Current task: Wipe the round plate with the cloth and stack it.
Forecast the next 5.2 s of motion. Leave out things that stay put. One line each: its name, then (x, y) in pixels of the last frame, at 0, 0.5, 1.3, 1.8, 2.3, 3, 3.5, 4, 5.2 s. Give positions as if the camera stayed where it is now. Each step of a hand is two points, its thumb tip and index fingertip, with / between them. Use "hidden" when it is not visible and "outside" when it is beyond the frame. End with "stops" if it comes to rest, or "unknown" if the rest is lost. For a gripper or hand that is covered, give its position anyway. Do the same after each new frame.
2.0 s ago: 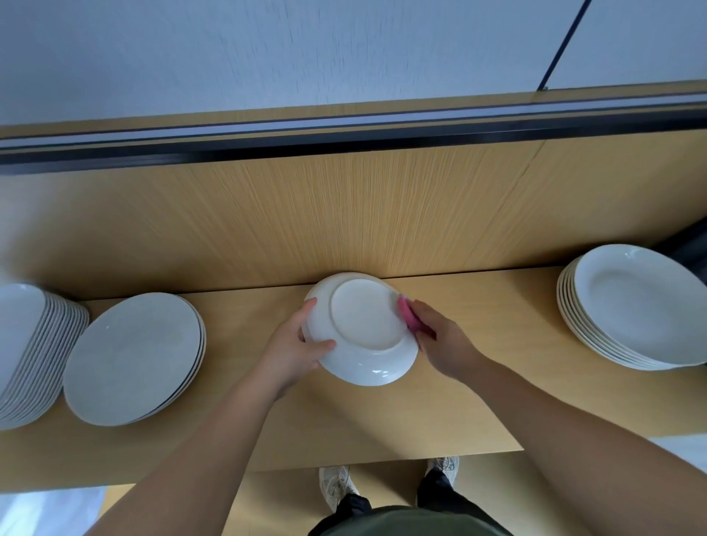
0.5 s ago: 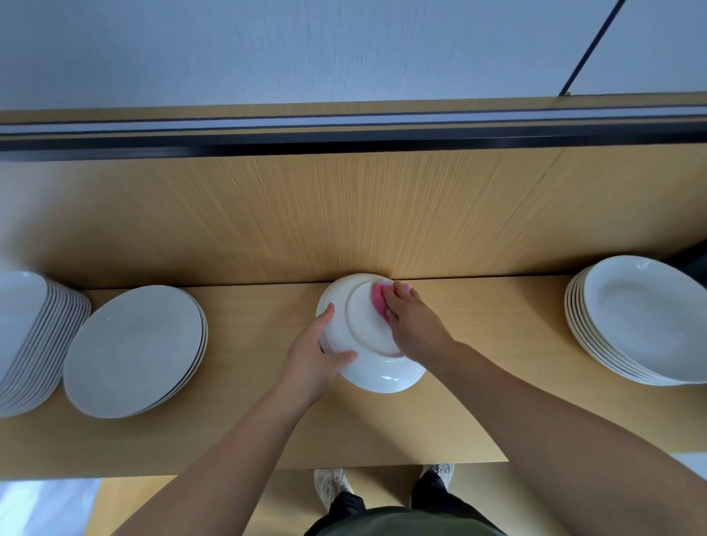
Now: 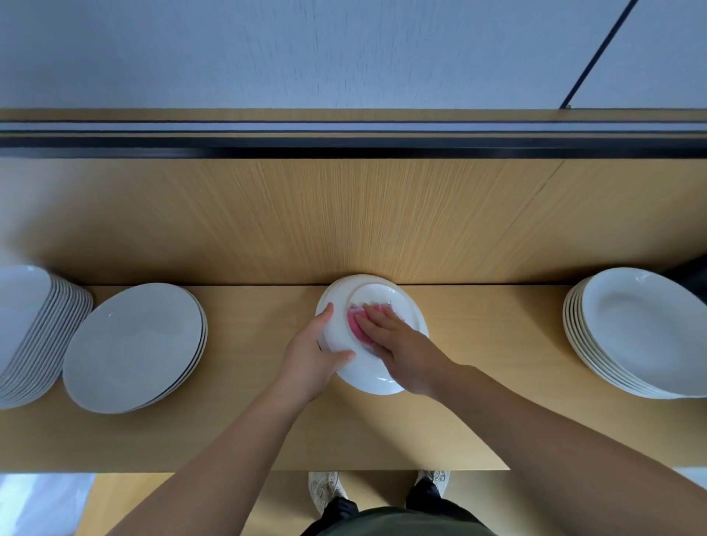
round white plate: (372, 334) (377, 334) (330, 318) (162, 342) (116, 350) (129, 346) (135, 346) stops
round white plate: (650, 332) (650, 332) (650, 332) (650, 332) (650, 332) (650, 332) (650, 332) (650, 332) (673, 322)
pink cloth: (362, 322) (416, 323) (423, 311) (341, 316) (284, 322) (283, 347) (394, 332) (656, 333) outside
left hand: (353, 353)/(330, 304) (366, 353)/(352, 318) (315, 354)/(308, 319) (152, 384)/(159, 340) (120, 431)/(130, 382) (139, 407)/(162, 376) (281, 330)/(289, 310) (525, 321)/(516, 319) (591, 294)/(588, 282)
right hand: (373, 336)/(359, 304) (428, 332)/(405, 311) (444, 322)/(409, 304) (369, 324)/(327, 308) (314, 329)/(270, 312) (309, 356)/(271, 337) (412, 347)/(382, 322) (672, 354)/(650, 315) outside

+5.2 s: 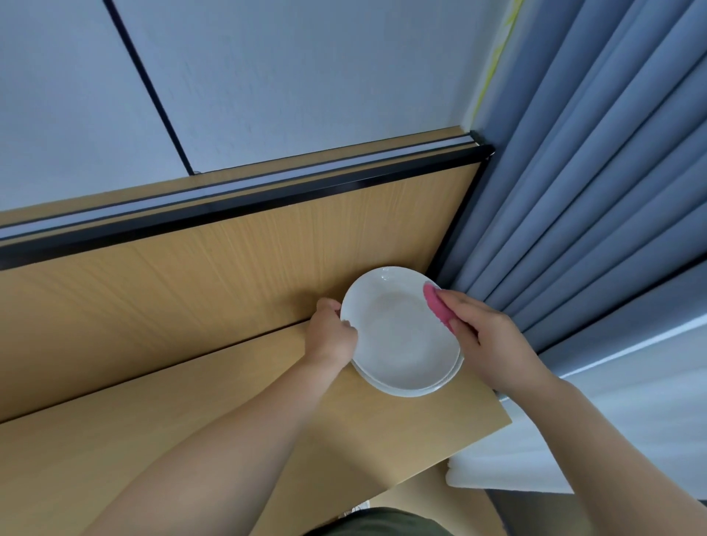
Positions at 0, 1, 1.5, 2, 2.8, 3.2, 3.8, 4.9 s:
round white plate: (400, 328) (183, 451) (177, 459) (172, 460) (183, 454) stops
pink cloth: (437, 304) (194, 392) (183, 401) (152, 409) (150, 436) (144, 483) (163, 429) (204, 492)
left hand: (342, 320)/(342, 308) (114, 463)/(121, 446) (111, 472)/(118, 460) (124, 510)/(118, 450) (131, 514)/(120, 447) (128, 505)/(118, 441) outside/(123, 493) outside/(137, 533)
right hand: (453, 319)/(430, 289) (210, 404)/(182, 374) (207, 413)/(170, 387) (165, 409)/(138, 393) (161, 457)/(138, 422) (162, 497)/(126, 475) (207, 418)/(148, 429) (224, 508)/(196, 480)

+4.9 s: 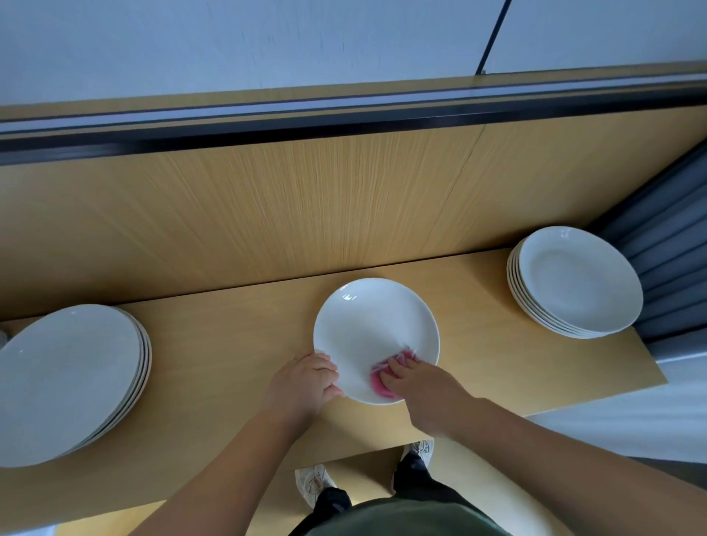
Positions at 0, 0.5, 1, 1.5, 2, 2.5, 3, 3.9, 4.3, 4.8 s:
round white plate: (377, 340) (373, 339) (374, 341) (374, 338) (374, 337) (374, 339) (375, 337) (402, 284) (394, 321) (349, 343)
pink cloth: (389, 376) (364, 313) (364, 363) (373, 337) (360, 322) (399, 371) (450, 300) (470, 227) (423, 249) (313, 283)
left hand: (345, 402)/(336, 394) (345, 395)/(335, 387) (343, 391)/(337, 390) (345, 392)/(339, 393) (347, 400)/(339, 397) (350, 383)/(341, 376) (437, 379)/(411, 359) (393, 284)/(386, 286) (374, 283)/(385, 294) (330, 335)/(321, 292)
right hand: (411, 391)/(379, 365) (394, 325)/(354, 306) (389, 378)/(349, 360) (378, 310)/(373, 290) (362, 340)/(344, 309) (415, 362)/(381, 361) (465, 305)/(449, 284) (490, 234)/(468, 211) (446, 250)/(415, 231) (316, 296)/(300, 264)

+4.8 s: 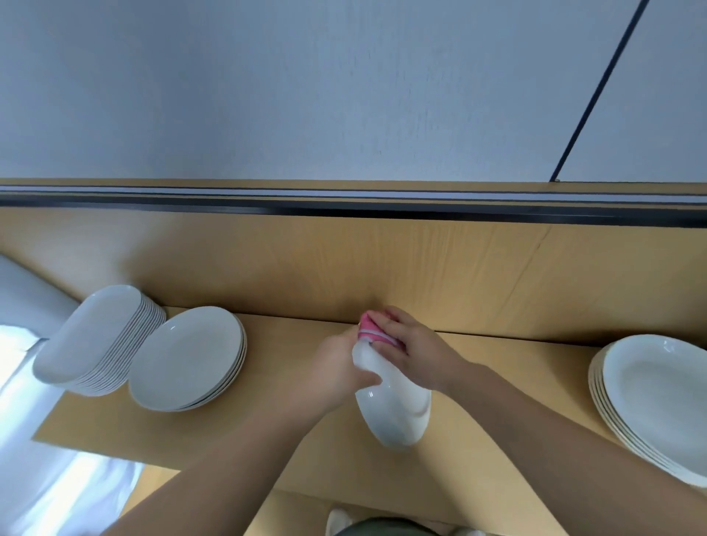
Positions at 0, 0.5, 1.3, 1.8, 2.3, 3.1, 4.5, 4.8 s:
round white plate: (393, 389) (365, 384) (367, 394) (367, 396) (365, 399) (369, 387) (373, 390) (374, 390)
pink cloth: (376, 329) (355, 327) (397, 355) (379, 348) (407, 394) (408, 376) (386, 356) (371, 369)
left hand: (378, 377)/(380, 338) (340, 388)/(341, 354) (338, 407)/(335, 346) (342, 407)/(334, 355) (337, 409)/(332, 358) (342, 401)/(337, 355) (348, 408)/(343, 359) (349, 407)/(342, 358)
right hand: (375, 341)/(369, 311) (359, 327)/(344, 325) (398, 363)/(384, 354) (373, 351)/(370, 343) (405, 399)/(394, 391) (409, 384)/(396, 373) (383, 365)/(379, 369) (360, 385)/(356, 369)

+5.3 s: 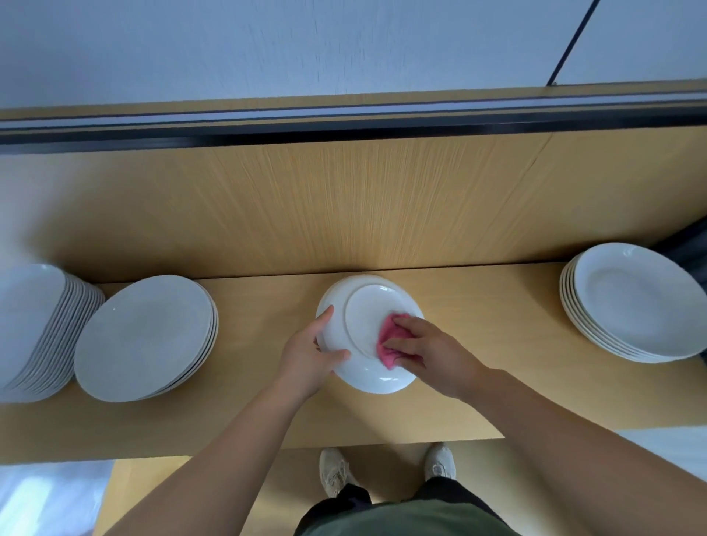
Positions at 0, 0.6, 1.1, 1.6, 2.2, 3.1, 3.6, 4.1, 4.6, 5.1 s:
round white plate: (370, 334) (400, 320) (339, 306) (194, 331) (152, 334) stops
round white plate: (644, 300) (644, 300) (644, 300) (644, 300) (644, 300) (644, 300) (644, 300) (657, 295) (658, 294) (645, 292)
pink cloth: (392, 339) (466, 297) (470, 298) (368, 300) (307, 301) (341, 298) (585, 295) (694, 301) outside outside
left hand: (352, 356)/(332, 308) (402, 328)/(382, 304) (351, 341)/(356, 300) (194, 390)/(202, 335) (153, 424)/(160, 370) (226, 326)/(227, 320) (461, 293)/(447, 298) (594, 284)/(571, 283) (575, 279)/(582, 282) (560, 273)/(564, 276)
right hand: (396, 361)/(386, 352) (473, 312)/(451, 291) (477, 316)/(454, 294) (376, 318)/(350, 298) (317, 316)/(292, 297) (347, 315)/(331, 297) (582, 312)/(571, 299) (691, 319)/(676, 296) outside/(695, 282) outside/(706, 257)

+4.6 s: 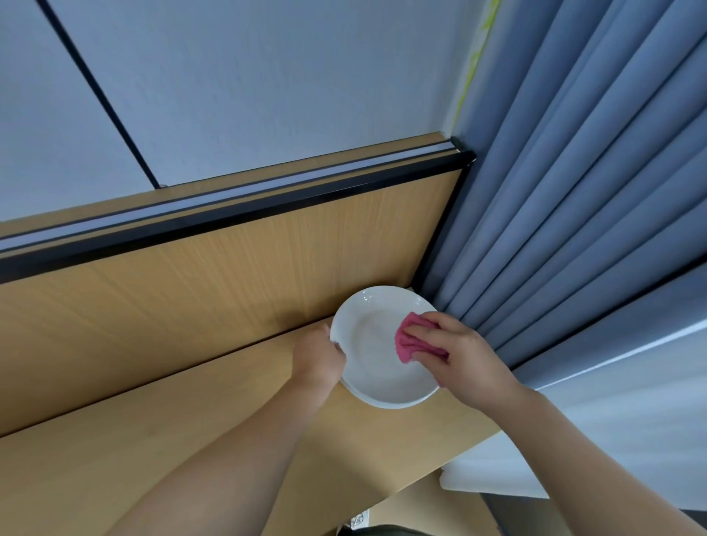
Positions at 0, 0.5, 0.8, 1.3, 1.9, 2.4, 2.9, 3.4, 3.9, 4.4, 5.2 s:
round white plate: (388, 345) (362, 358) (255, 407) (70, 520) (45, 526) (51, 516) (42, 519) (52, 515) (63, 512) (62, 511) (42, 530)
pink cloth: (413, 337) (403, 320) (312, 342) (156, 423) (105, 437) (121, 436) (101, 488) (124, 534) (148, 440) (124, 446) (196, 469)
left hand: (330, 342)/(336, 344) (305, 345)/(311, 346) (214, 391)/(225, 392) (69, 501)/(72, 496) (64, 530)/(64, 491) outside/(65, 481) outside/(66, 478) outside/(67, 473) outside/(81, 535) outside outside/(113, 534)
right hand: (416, 354)/(402, 330) (403, 340)/(392, 312) (319, 361)/(298, 342) (161, 441)/(139, 423) (108, 452)/(95, 437) (135, 483)/(117, 445) (91, 528)/(93, 503) outside (168, 453)/(146, 457) (121, 496)/(132, 464) (173, 506)/(184, 474)

